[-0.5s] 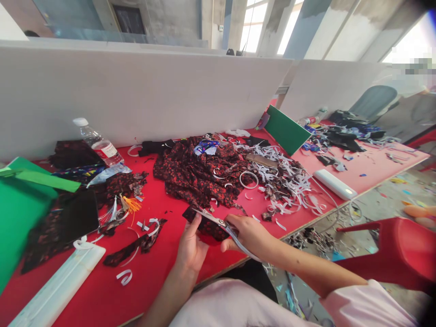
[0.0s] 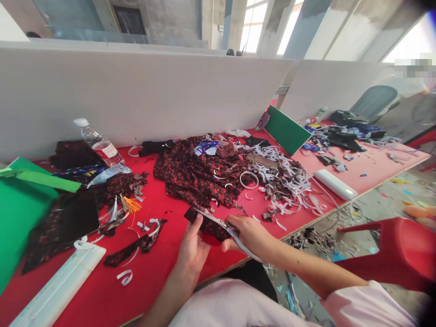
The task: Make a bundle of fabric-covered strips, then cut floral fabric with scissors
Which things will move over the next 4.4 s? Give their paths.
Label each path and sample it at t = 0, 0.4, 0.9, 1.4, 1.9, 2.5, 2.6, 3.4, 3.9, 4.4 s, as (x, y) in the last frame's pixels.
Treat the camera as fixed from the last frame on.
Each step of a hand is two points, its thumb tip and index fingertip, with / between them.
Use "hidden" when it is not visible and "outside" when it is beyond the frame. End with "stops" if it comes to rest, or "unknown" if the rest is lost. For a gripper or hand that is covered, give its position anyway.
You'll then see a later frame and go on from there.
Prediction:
right hand: (219, 247)/(233, 236) (218, 247)/(232, 235) (218, 246)/(230, 235) (217, 246)/(229, 233) (216, 247)/(227, 231) stops

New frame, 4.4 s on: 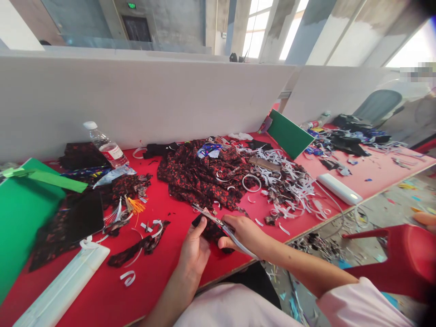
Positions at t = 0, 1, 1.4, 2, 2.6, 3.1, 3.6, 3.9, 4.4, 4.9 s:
silver scissors: (225, 228) (227, 228) (236, 200) (241, 202) stops
floral fabric-covered strip with red tassel: (211, 231) (212, 232) (202, 222) (198, 227) (205, 219) (206, 223) (193, 213) (182, 211) (167, 243) (188, 223)
left hand: (206, 218)/(207, 213) (207, 218)/(208, 214) (188, 208)/(190, 200) (141, 222)/(172, 207) (207, 223)/(211, 215) (208, 231)/(211, 224) (197, 227)/(195, 223) (184, 228)/(181, 217) (156, 233)/(153, 247) (168, 219)/(174, 211)
right hand: (217, 249)/(228, 234) (218, 250)/(230, 236) (242, 208)/(239, 195) (223, 219)/(219, 217) (217, 208)/(216, 207) (213, 198)/(217, 208) (200, 214)/(203, 222) (192, 211)/(193, 222) (176, 223)/(189, 230) (185, 220)/(188, 239)

